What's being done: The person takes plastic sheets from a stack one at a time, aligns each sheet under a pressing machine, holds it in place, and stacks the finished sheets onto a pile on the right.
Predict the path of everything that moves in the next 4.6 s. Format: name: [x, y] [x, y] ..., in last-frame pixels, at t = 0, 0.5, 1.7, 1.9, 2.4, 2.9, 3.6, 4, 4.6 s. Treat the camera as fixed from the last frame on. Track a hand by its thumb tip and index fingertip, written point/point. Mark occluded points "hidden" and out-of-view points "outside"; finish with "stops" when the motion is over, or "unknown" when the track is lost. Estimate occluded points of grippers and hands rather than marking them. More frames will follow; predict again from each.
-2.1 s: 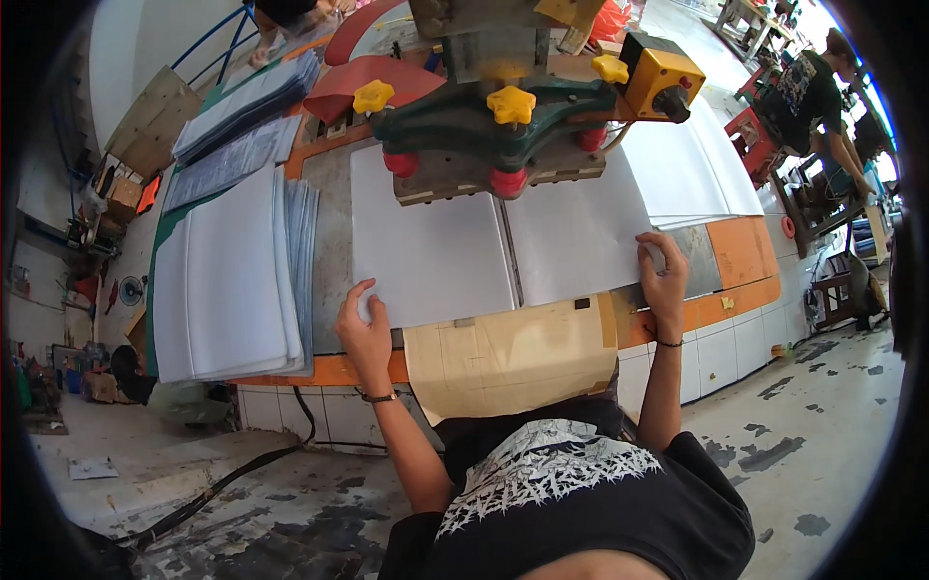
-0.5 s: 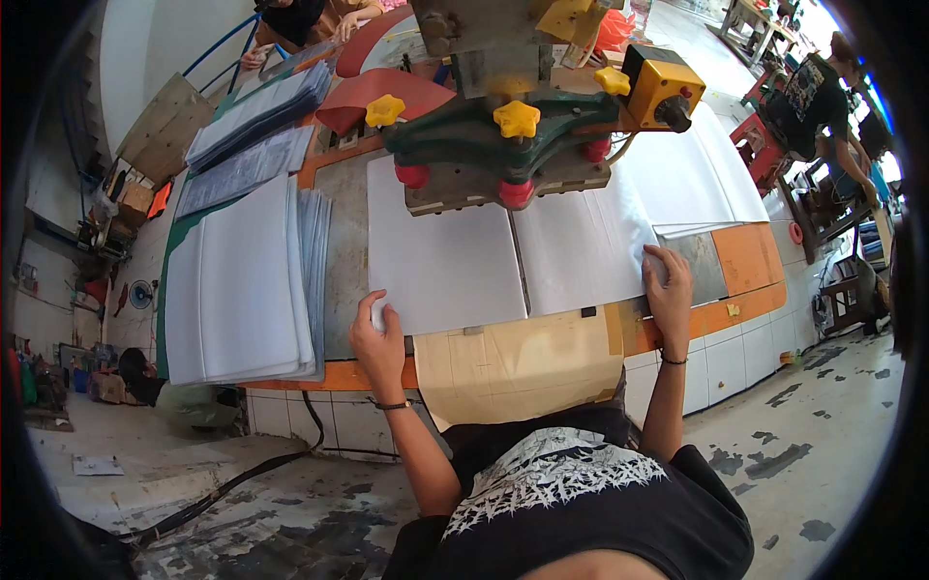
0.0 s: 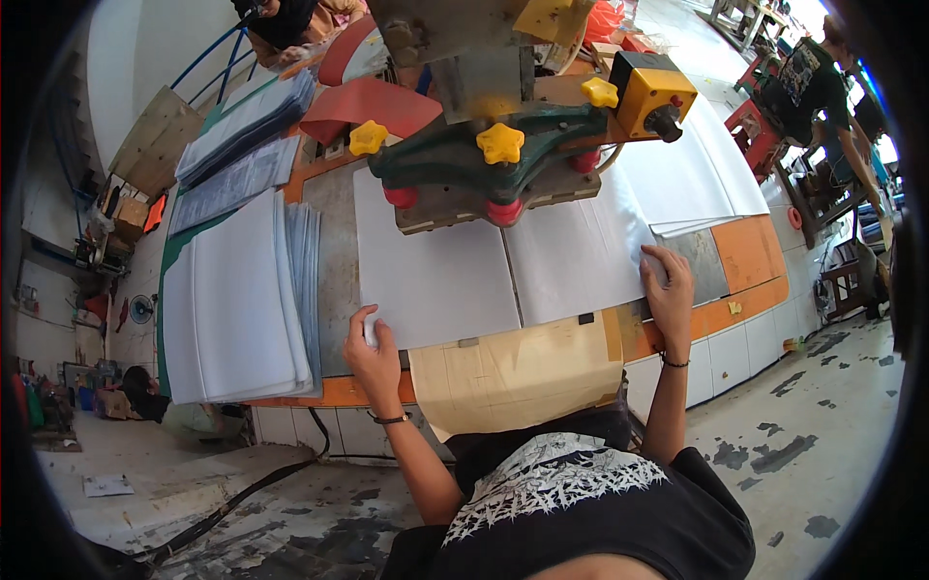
left hand: [379, 319]/[376, 306] [377, 319]/[376, 308] [494, 499]/[524, 495] unknown

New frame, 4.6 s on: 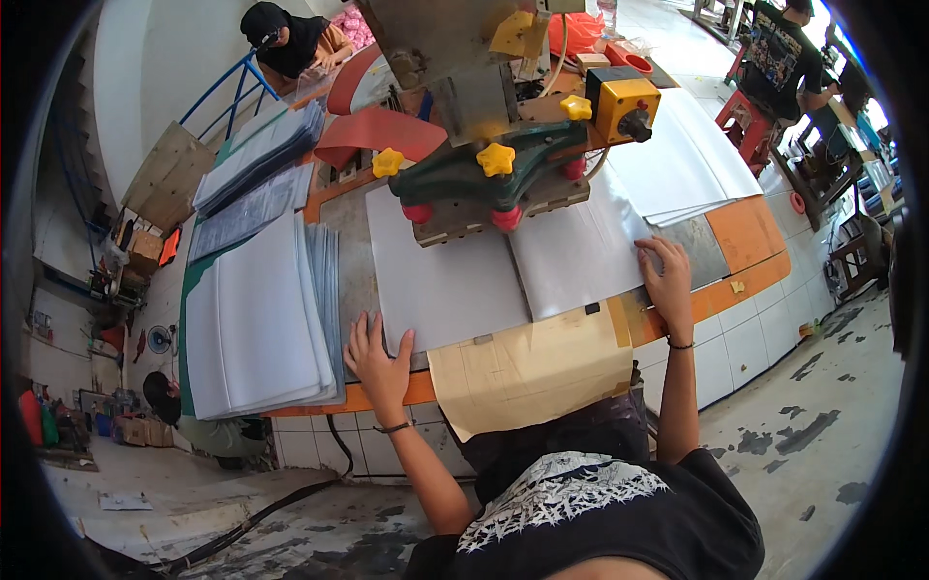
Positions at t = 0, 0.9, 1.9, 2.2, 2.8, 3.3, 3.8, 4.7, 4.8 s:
right hand: [644, 249]/[641, 238] [645, 248]/[642, 237] [644, 247]/[641, 236] [645, 249]/[642, 237] [646, 248]/[643, 238] [646, 248]/[643, 237] [644, 252]/[641, 243] [605, 257]/[626, 230] [606, 250]/[626, 227]

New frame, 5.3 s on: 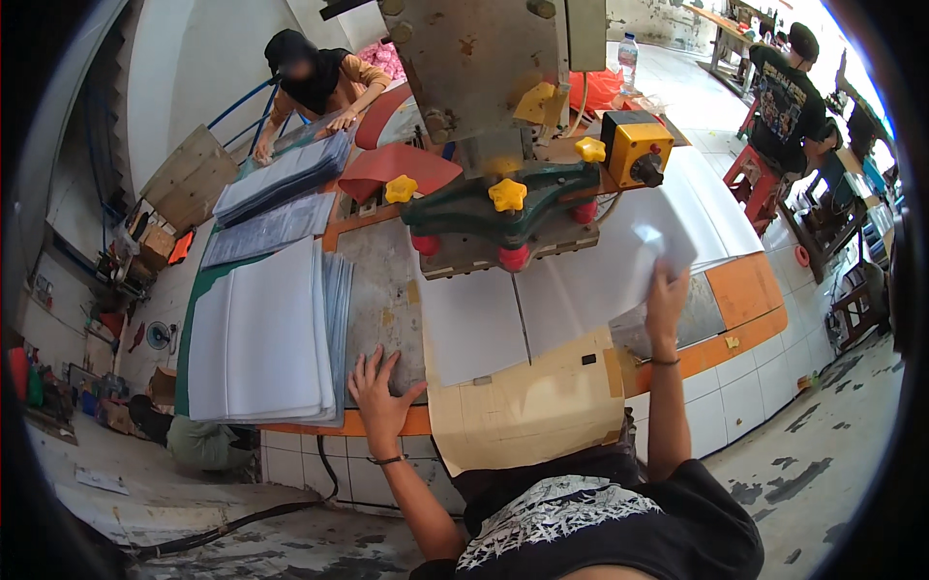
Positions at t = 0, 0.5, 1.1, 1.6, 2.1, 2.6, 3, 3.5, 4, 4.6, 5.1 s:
translucent white plastic sheet with center seam: [523, 294] [681, 230] [700, 213] [699, 212] [684, 214] [679, 213] [681, 221] stops
translucent white plastic sheet with center seam: [253, 335] [253, 335] [253, 335] [253, 335] [253, 335] [246, 340] [247, 340] [268, 347] [342, 365] [369, 387] [389, 383]
right hand: [660, 255]/[668, 241] [758, 225]/[764, 227] [773, 234]/[783, 245] [752, 223]/[769, 219] [732, 224]/[757, 226] [742, 224]/[756, 226] [744, 225]/[754, 227] [723, 287]/[707, 286] [451, 398]/[449, 386] [493, 414]/[494, 396] [526, 403]/[514, 391]

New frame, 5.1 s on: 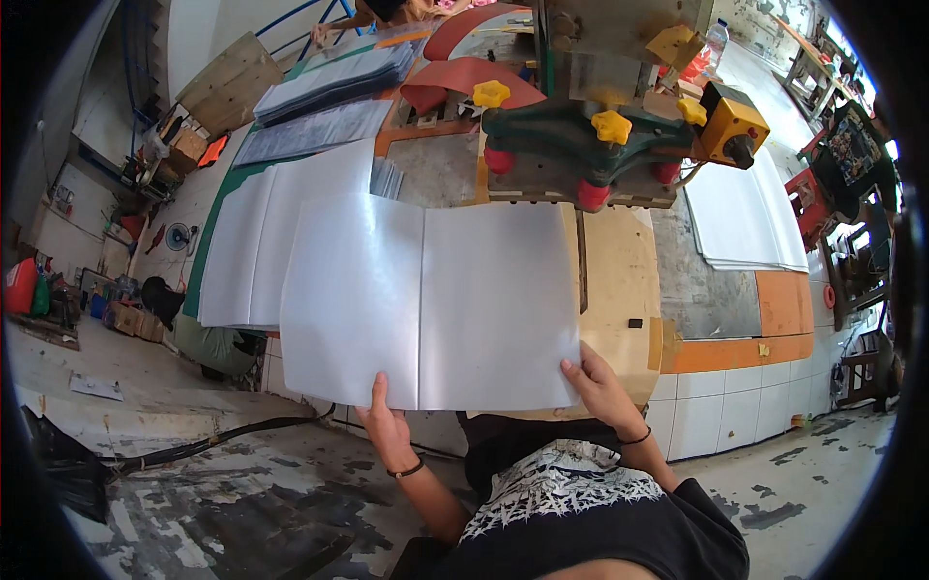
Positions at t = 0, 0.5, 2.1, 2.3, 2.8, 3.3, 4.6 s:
translucent white plastic sheet with center seam: [421, 304] [410, 319] [499, 292] [506, 292] [504, 292] [552, 352] [629, 362]
left hand: [373, 371]/[364, 360] [360, 386]/[352, 370] [567, 365]/[549, 328] [549, 351]/[542, 335] [545, 360]/[539, 353] [578, 445]/[577, 434] [646, 391]/[642, 334]
right hand: [565, 354]/[553, 339] [554, 382]/[543, 373] [641, 334]/[638, 320] [642, 333]/[639, 320] [641, 337]/[638, 321] [676, 410]/[669, 390] [726, 387]/[736, 364]

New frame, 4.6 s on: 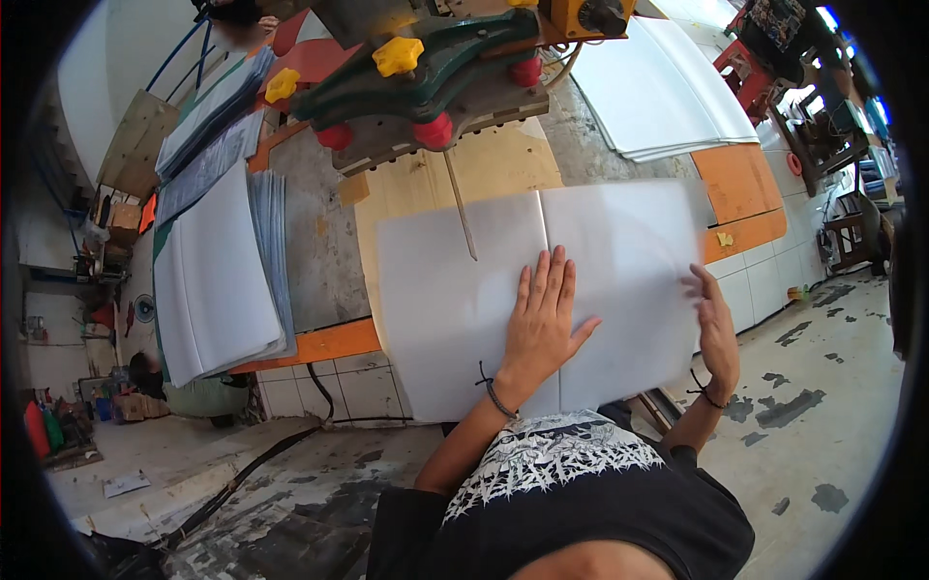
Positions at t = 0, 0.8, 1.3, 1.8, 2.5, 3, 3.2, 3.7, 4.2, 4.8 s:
translucent white plastic sheet with center seam: [550, 297] [556, 302] [549, 308] [545, 303] [701, 338] [680, 297] [618, 252] [614, 240] [597, 232] [586, 231]
left hand: [597, 316]/[570, 257] [480, 373]/[499, 274] [409, 291]/[422, 290] [425, 294]/[434, 293] [600, 353]/[567, 242] [577, 361]/[584, 302] [512, 305]/[496, 260] [504, 297]/[498, 264] [458, 279]/[432, 246] [435, 191]/[412, 161]
right hand: [691, 291]/[696, 263] [540, 369]/[509, 355] [569, 225]/[559, 204] [553, 205]/[553, 175] [779, 431]/[793, 391] [761, 215]/[782, 186] [662, 136]/[673, 132] [576, 123]/[582, 115] [569, 111]/[571, 107] [550, 116]/[554, 110]

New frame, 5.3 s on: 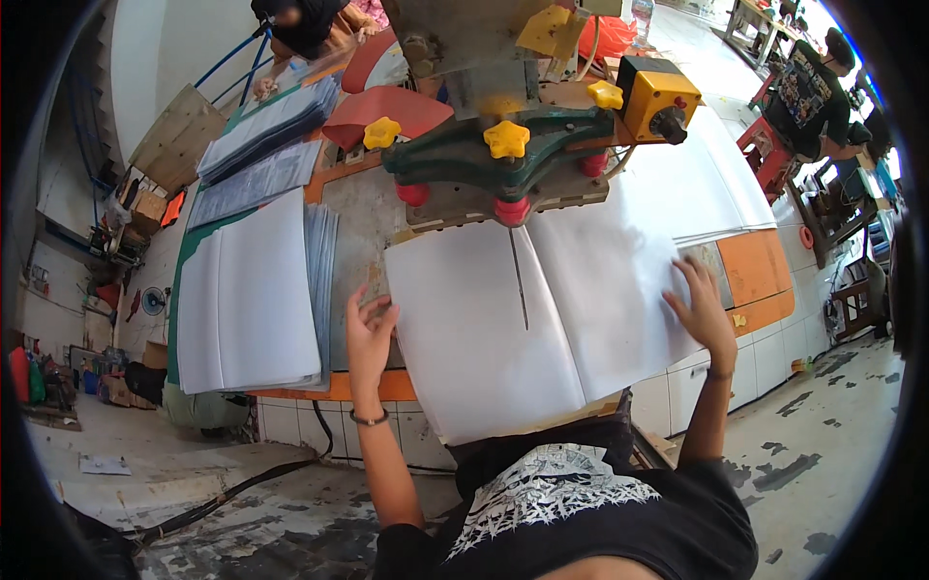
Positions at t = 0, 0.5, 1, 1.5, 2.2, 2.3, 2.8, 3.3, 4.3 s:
translucent white plastic sheet with center seam: [552, 307] [534, 305] [515, 265] [516, 258] [515, 263] stops
left hand: [395, 301]/[370, 278] [391, 306]/[371, 288] [373, 276]/[377, 268] [387, 254]/[372, 239] [378, 260]/[377, 250] [378, 261]/[377, 250] [375, 254]/[370, 248] [388, 258]/[365, 243] [388, 263]/[366, 249]
right hand: [666, 291]/[674, 258] [662, 319]/[678, 284] [642, 247]/[647, 235] [651, 237]/[653, 232] [649, 241]/[650, 235] [650, 242]/[650, 235] [653, 242]/[653, 237] [654, 246]/[657, 241] [655, 253]/[657, 247]

